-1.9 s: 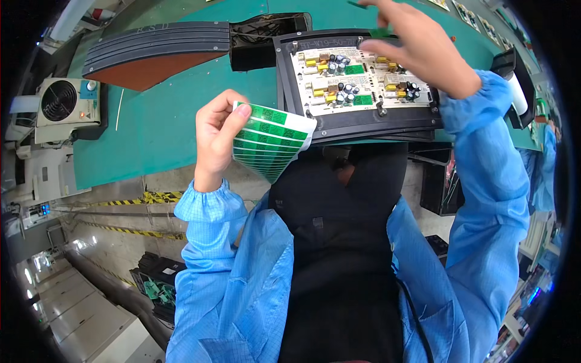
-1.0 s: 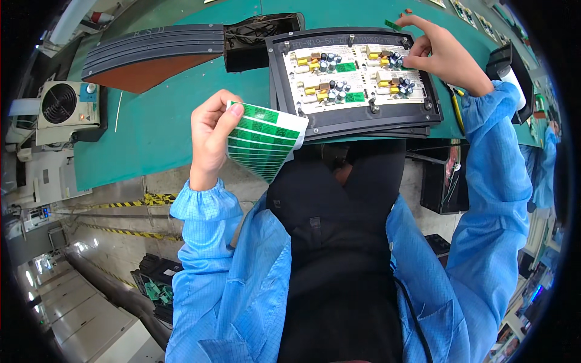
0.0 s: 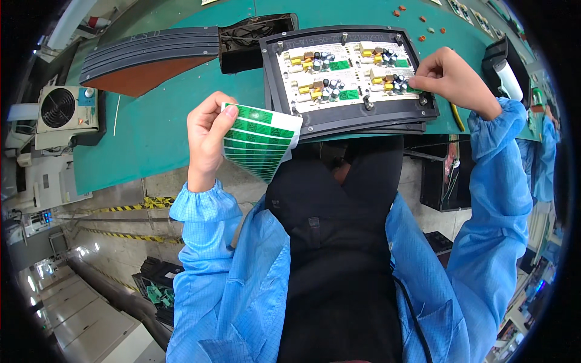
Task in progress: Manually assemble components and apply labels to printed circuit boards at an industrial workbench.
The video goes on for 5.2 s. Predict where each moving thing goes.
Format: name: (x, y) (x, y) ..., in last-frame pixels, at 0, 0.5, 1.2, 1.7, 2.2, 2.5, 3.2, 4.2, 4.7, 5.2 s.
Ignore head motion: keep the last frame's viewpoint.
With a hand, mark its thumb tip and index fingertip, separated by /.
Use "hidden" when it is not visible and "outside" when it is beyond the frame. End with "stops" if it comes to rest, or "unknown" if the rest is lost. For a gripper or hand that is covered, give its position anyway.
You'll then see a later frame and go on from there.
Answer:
sheet of green labels: (259, 141) (259, 141) (341, 213) (384, 190) (369, 168) (365, 171) (335, 171) stops
left hand: (233, 106)/(234, 116) (233, 107)/(234, 117) (317, 226)/(321, 208) (323, 182)/(321, 171) (308, 176)/(306, 161) (309, 179)/(307, 168) (265, 80)/(271, 80) (284, 61)/(273, 67) (276, 55)/(288, 35) (270, 43)/(287, 35)
right hand: (413, 81)/(423, 86) (413, 85)/(423, 90) (387, 224)/(375, 161) (462, 194)/(464, 182) (461, 179)/(462, 171) (451, 190)/(454, 175) (424, 124)/(433, 98) (379, 132)/(374, 107) (410, 57)/(404, 37) (355, 42)/(352, 26)

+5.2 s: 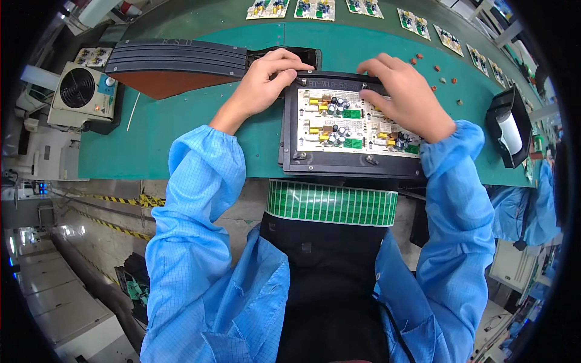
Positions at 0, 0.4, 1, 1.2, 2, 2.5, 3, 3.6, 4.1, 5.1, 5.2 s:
circuit board panel: (360, 123) (362, 120) (364, 86) (409, 31) (405, 42) (385, 128) (335, 173) (290, 156) (272, 141) (271, 152) (273, 151)
yellow-handled cutters: (454, 143) (454, 143) (454, 143) (454, 143) (454, 143) (454, 143) (454, 143) (454, 143) (454, 143) (451, 113) (428, 115)
left hand: (292, 75)/(309, 69) (301, 68)/(310, 66) (284, 50)/(294, 57) (289, 46)/(300, 54) (284, 47)/(298, 52) (270, 82)/(336, 89) (242, 153)/(290, 140) (173, 195)/(208, 152) (178, 155)/(207, 130) (192, 151)/(229, 122) (193, 152)/(230, 122)
right hand: (370, 87)/(370, 71) (393, 100)/(389, 93) (414, 91)/(404, 62) (450, 41)/(445, 21) (439, 63)/(432, 43) (449, 147)/(437, 124) (449, 183)/(455, 162) (312, 219)/(311, 210) (447, 96)/(450, 85) (458, 133)/(451, 112) (431, 126)/(425, 103)

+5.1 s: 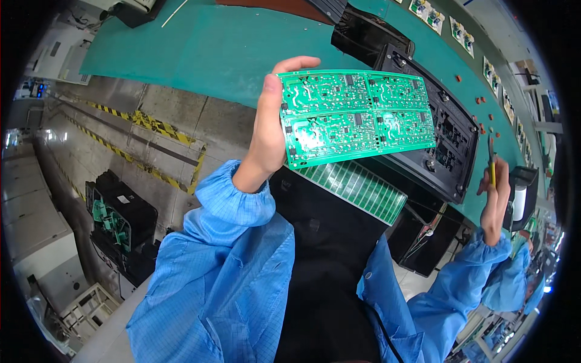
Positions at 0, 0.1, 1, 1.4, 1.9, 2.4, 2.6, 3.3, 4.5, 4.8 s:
circuit board panel: (361, 114) (362, 114) (361, 118) (362, 115) (361, 118) (363, 117) (363, 117) (371, 100) outside outside
yellow-handled cutters: (492, 162) (482, 154) (419, 128) (419, 159) (451, 164) (490, 175) (485, 183) (497, 196) stops
left hand: (270, 68)/(315, 60) (269, 70)/(314, 60) (272, 74)/(317, 73) (270, 73)/(313, 69) (269, 77)/(298, 65) (268, 77)/(291, 64) (272, 79)/(300, 69) (272, 61)/(308, 54) outside outside
right hand: (489, 180)/(490, 160) (478, 164)/(480, 142) (418, 141)/(432, 122) (417, 177)/(431, 154) (448, 174)/(459, 159) (486, 180)/(491, 177) (483, 188)/(489, 184) (410, 138)/(411, 103) outside outside

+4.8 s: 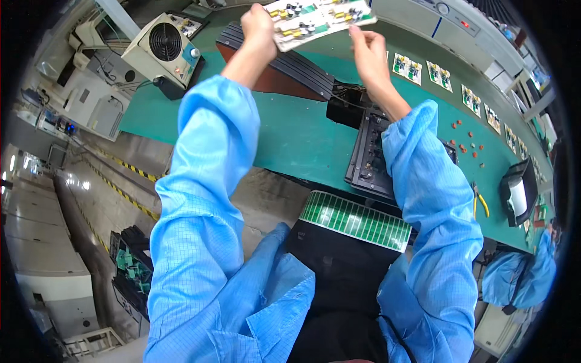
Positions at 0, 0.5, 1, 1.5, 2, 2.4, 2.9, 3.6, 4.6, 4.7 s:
circuit board panel: (318, 18) (313, 34) (293, 53) (285, 54) (291, 55) (315, 51) (313, 20) (304, 37) (300, 43) (300, 43)
half circuit board panel: hidden hidden hidden hidden hidden hidden (372, 51) (338, 43) (335, 49) (335, 49)
left hand: (253, 7)/(267, 9) (288, 5)/outside (301, 21)/(296, 6) (304, 34)/(299, 25) (307, 26)/(287, 22) (327, 23)/(310, 22) (318, 4)/(320, 18) (306, 25)/(302, 28) (292, 21)/(281, 14) (282, 19)/(271, 12)
right hand: (340, 24)/(347, 30) (324, 52)/(328, 36) (307, 61)/(309, 40) (300, 44)/(303, 32) (306, 36)/(311, 42) (347, 26)/(347, 34) (381, 37)/(369, 47) (342, 33)/(344, 40) (464, 180)/(464, 193) (464, 189)/(464, 201)

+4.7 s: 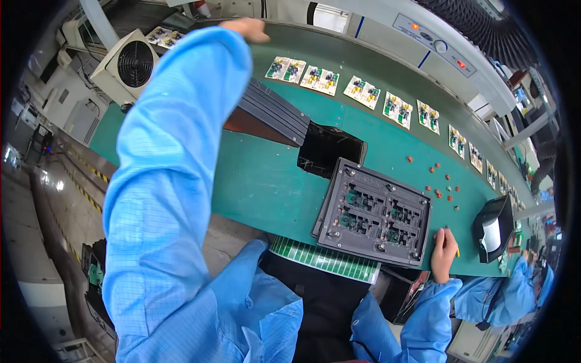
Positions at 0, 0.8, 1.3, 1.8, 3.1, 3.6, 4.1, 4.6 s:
black fixture tray: (165, 39) (156, 43) (161, 43) (162, 43) (235, 49) (268, 26) (397, 184) (371, 203)
circuit board panel: (164, 37) (156, 39) (159, 41) (160, 41) (236, 46) (298, 85) (400, 181) (372, 200)
left hand: (266, 41)/(256, 32) (178, 56)/(172, 49) (180, 58)/(171, 53) (180, 57)/(173, 50) (218, 66)/(211, 58) (234, 26)/(238, 14) (355, 192)/(365, 193) (360, 269)/(368, 253)
right hand: (438, 229)/(437, 240) (435, 229)/(437, 242) (438, 231)/(440, 243) (439, 231)/(442, 242) (427, 226)/(431, 238) (424, 226)/(428, 235) (433, 232)/(433, 237) (359, 276)/(376, 268)

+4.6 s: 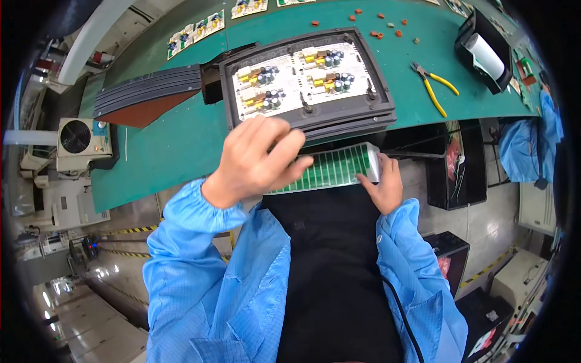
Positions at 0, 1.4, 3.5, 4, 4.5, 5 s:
sheet of green labels: (327, 170) (328, 180) (297, 167) (301, 166) stops
small green label: hidden hidden (263, 58) (313, 56) (356, 59) (358, 61)
left hand: (310, 159)/(297, 136) (324, 163)/(301, 171) (345, 209)/(342, 200) (345, 206)/(341, 197) (343, 203)/(339, 195) (341, 202)/(339, 195)
right hand: (364, 174)/(379, 157) (358, 170)/(360, 147) (281, 66)/(258, 37) (289, 58)/(265, 28) (362, 48)/(332, 15) (364, 54)/(337, 17)

